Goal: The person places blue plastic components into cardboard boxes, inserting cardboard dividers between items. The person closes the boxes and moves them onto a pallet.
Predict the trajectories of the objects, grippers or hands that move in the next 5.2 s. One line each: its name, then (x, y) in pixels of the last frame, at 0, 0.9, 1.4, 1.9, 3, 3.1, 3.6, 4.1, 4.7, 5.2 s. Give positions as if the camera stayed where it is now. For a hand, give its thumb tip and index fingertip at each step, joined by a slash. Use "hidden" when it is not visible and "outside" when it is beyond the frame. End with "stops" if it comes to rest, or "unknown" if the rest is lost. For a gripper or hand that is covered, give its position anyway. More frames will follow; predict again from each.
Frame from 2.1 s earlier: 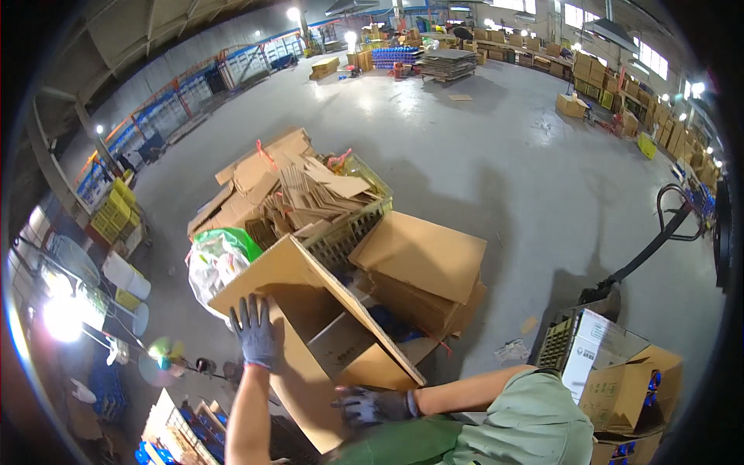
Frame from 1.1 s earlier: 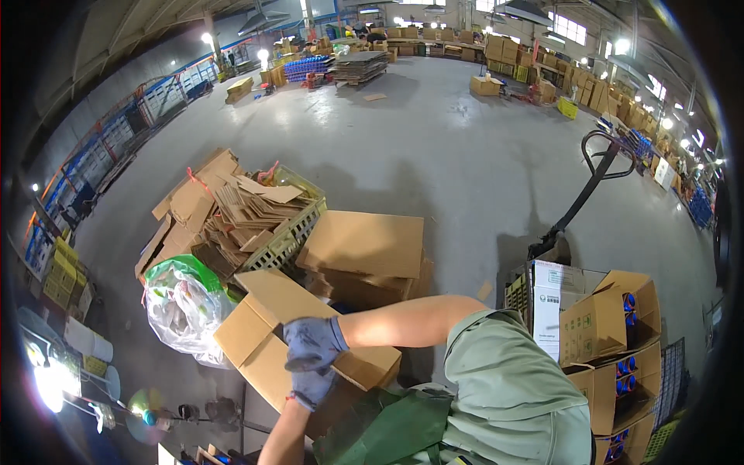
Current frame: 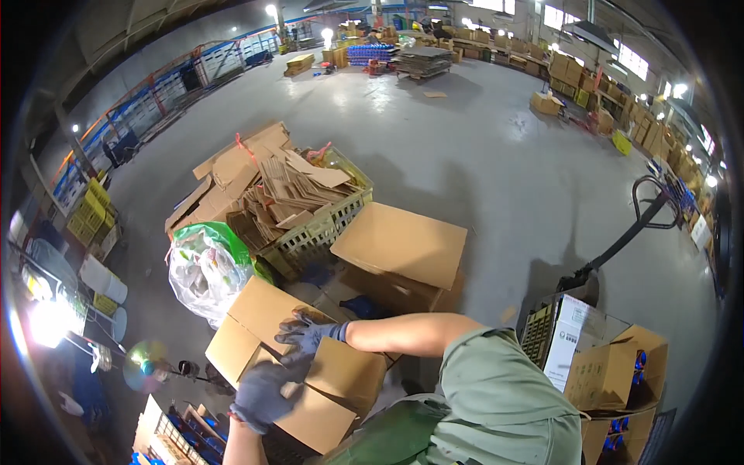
large brown cardboard box: (298, 363) (215, 385) (260, 367) (295, 366) (305, 368) (303, 375) (306, 363) (294, 374) (309, 362) (309, 362)
flat cardboard liner sheet: (401, 244) (401, 244) (401, 244) (401, 244) (403, 248) (385, 254) (295, 354) (301, 385) (299, 371) (339, 358)
left hand: (291, 383)/(290, 362) outside (266, 429)/(249, 414) (284, 444)/(255, 433) (304, 419)/(272, 414) (305, 422)/(273, 419) (325, 417)/(290, 417) (288, 455)/(283, 448) unknown
right hand: (303, 361)/(280, 354) (290, 339)/(286, 357) (319, 399)/(283, 358) (389, 425)/(362, 402) (418, 290)/(411, 266) (419, 291)/(410, 270) (349, 363)/(329, 341) (311, 441)/(294, 437) (317, 374)/(307, 357) (354, 356)/(361, 339)

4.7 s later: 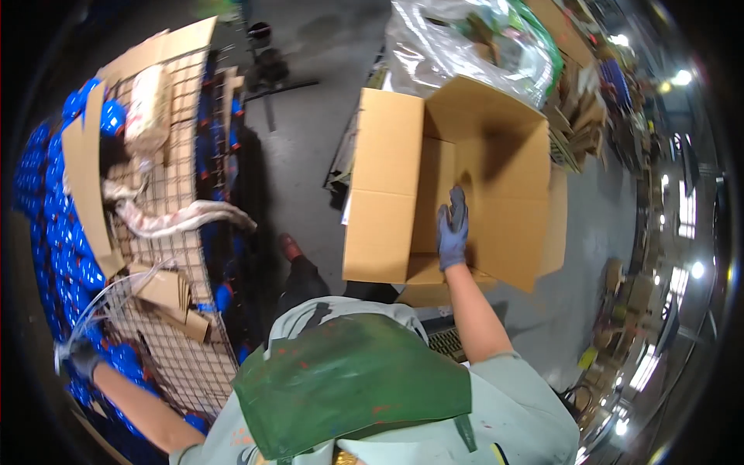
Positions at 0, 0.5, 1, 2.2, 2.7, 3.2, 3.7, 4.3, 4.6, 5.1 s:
large brown cardboard box: (448, 192) (448, 192) (448, 192) (427, 197) (448, 196) (460, 189) (442, 185) (444, 179) stops
flat cardboard liner sheet: (432, 192) (412, 195) (396, 195) (467, 199) (435, 178) stops
bundle of white plastic string: (93, 320) (95, 310) (391, 255) (410, 184) hidden hidden hidden hidden hidden hidden
long cardboard strips: (91, 180) (91, 180) (91, 180) (91, 180) (91, 180) (84, 167) (158, 265) stops
blue plastic component with red rims: hidden hidden hidden hidden hidden hidden (92, 273) (318, 262) (455, 224) (409, 221)
left hand: (73, 343)/(71, 350) (93, 313)/(80, 293) (363, 245)/(343, 216) (391, 259)/(368, 217) (387, 229)/(372, 187) (110, 239)/(75, 223) (103, 273)/(91, 282) (281, 309)/(265, 240) (375, 240)/(379, 208) (123, 148)/(113, 145)
right hand: (435, 211)/(449, 192) (423, 210)/(437, 206) (428, 207)/(445, 204) (485, 231)/(498, 218) (414, 301)/(412, 270) (427, 285)/(426, 260) (358, 233)/(353, 207) (378, 240)/(328, 230) (453, 227)/(446, 197) (405, 219)/(404, 203)

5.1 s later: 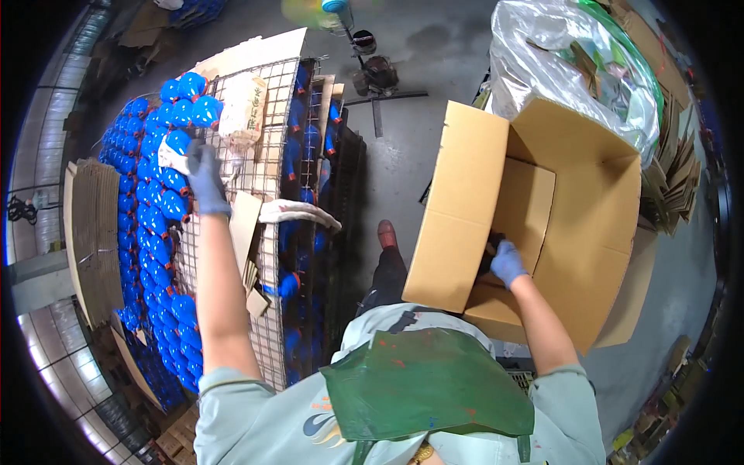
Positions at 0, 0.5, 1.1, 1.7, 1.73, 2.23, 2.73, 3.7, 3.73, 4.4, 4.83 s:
large brown cardboard box: (523, 221) (523, 221) (523, 221) (523, 221) (523, 221) (523, 221) (523, 221) (543, 219) (539, 216) (529, 222) (534, 226)
blue plastic component with red rims: (177, 145) (195, 142) (521, 261) (512, 260) stops
blue plastic component with red rims: (174, 206) (174, 206) (174, 206) (174, 206) (174, 206) (179, 218) (488, 260) (526, 262) stops
small white rag: (174, 159) (174, 159) (174, 159) (184, 160) (199, 153) (244, 154) stops
cardboard divider sheet: hidden hidden hidden hidden hidden hidden hidden (631, 283) (626, 280) (621, 289) (680, 371)
cardboard divider sheet: hidden hidden hidden hidden hidden hidden hidden hidden hidden (621, 289) (627, 264)
left hand: (215, 143)/(208, 139) (198, 171)/(213, 163) (408, 218)/(412, 193) (214, 166)/(190, 154) (222, 162)/(202, 143) (178, 233)/(182, 237) (379, 215)/(383, 166) (496, 289)/(513, 274) (492, 287)/(506, 272) (486, 269)/(500, 257) (532, 332)/(554, 313)
right hand: (486, 252)/(489, 235) (489, 240)/(489, 221) (523, 262)/(530, 235) (515, 227)/(528, 206) (512, 225)/(524, 202) (467, 223)/(468, 194) (503, 254)/(489, 217) (620, 293)/(634, 287) (612, 301)/(626, 293) (595, 300)/(609, 299) (624, 419)/(629, 411)

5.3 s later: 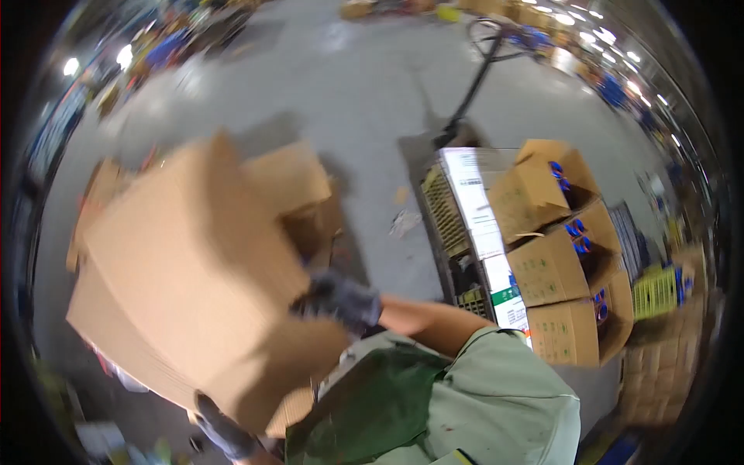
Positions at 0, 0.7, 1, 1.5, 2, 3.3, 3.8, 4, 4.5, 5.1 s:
cardboard divider sheet: (203, 262) (221, 315) (226, 330) (228, 350) (231, 317) (228, 327) stops
cardboard divider sheet: (151, 343) outside (189, 425) (187, 429) (204, 446) (248, 337) stops
left hand: (196, 402)/(188, 390) outside (225, 463)/(222, 451) (227, 461)/(213, 455) outside outside outside outside outside outside
right hand: (304, 305)/(287, 295) (250, 320)/(250, 312) (251, 327)/(245, 321) (249, 330)/(249, 326) (262, 320)/(254, 310) (285, 343)/(285, 330) stops

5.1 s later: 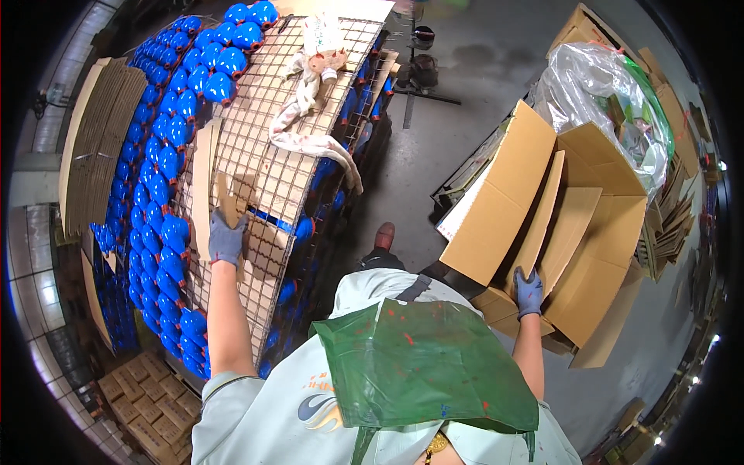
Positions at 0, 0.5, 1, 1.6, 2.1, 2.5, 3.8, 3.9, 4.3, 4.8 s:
cardboard divider sheet: (538, 223) (542, 223) (549, 197) stops
stack of small cardboard pieces: (229, 203) (232, 207) (516, 261) (508, 293) (491, 273) (526, 290) (534, 242) (446, 195) (272, 193) (272, 193)
blue plastic component with red rims: hidden (174, 229) hidden hidden hidden hidden hidden hidden (175, 237) (196, 196)
left hand: (237, 219)/(216, 210) (241, 213)/(224, 204) (515, 275)/(502, 246) (506, 227)/(505, 222) (519, 232)/(514, 228) (538, 247)/(531, 247) (523, 239)/(531, 198) (440, 205)/(429, 166) (190, 247)/(164, 244) (187, 226)/(206, 229)
right hand: (518, 267)/(523, 266) (519, 269)/(528, 266) (538, 277)/(537, 233) (529, 300)/(530, 291) (516, 267)/(504, 250) (541, 299)/(540, 290) (554, 237)/(553, 217) (514, 220)/(525, 198) (497, 220)/(502, 202) (494, 217)/(501, 194)

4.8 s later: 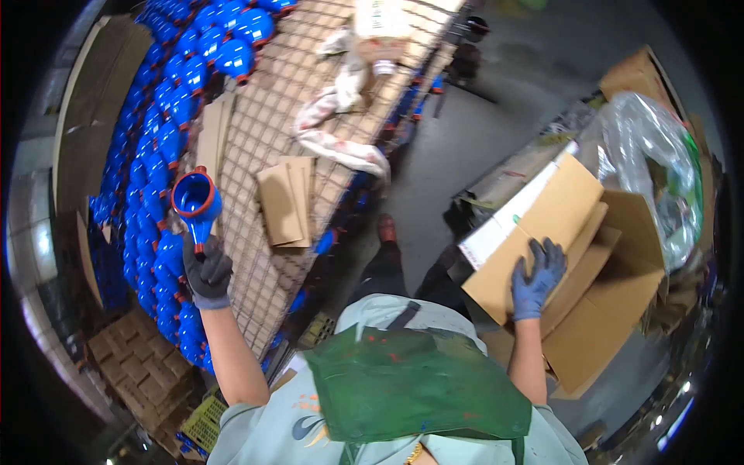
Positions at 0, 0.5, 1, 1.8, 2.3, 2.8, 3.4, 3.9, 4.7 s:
blue plastic component with red rims: (196, 201) (600, 279) hidden hidden hidden (540, 248) stops
blue plastic component with red rims: hidden hidden hidden (249, 350) (406, 330) (578, 340) (557, 246) hidden hidden
blue plastic component with red rims: hidden hidden hidden (193, 323) (232, 279) (279, 297) (279, 297) (235, 270) (625, 289)
left hand: (187, 234)/(210, 243) (513, 332)/(521, 321) (526, 316)/(529, 303) (205, 338)/(196, 322) (238, 285)/(208, 270) (501, 346)/(515, 344) (519, 305)/(517, 298) (250, 273)/(211, 257) (530, 319)/(529, 315)
right hand: (524, 260)/(537, 240) (602, 272)/(586, 242) (523, 229)/(525, 214) (276, 357)/(260, 317) (390, 332)/(393, 329) (608, 322)/(605, 304) (550, 248)/(559, 232) (570, 276)/(582, 262) (625, 281)/(638, 272)

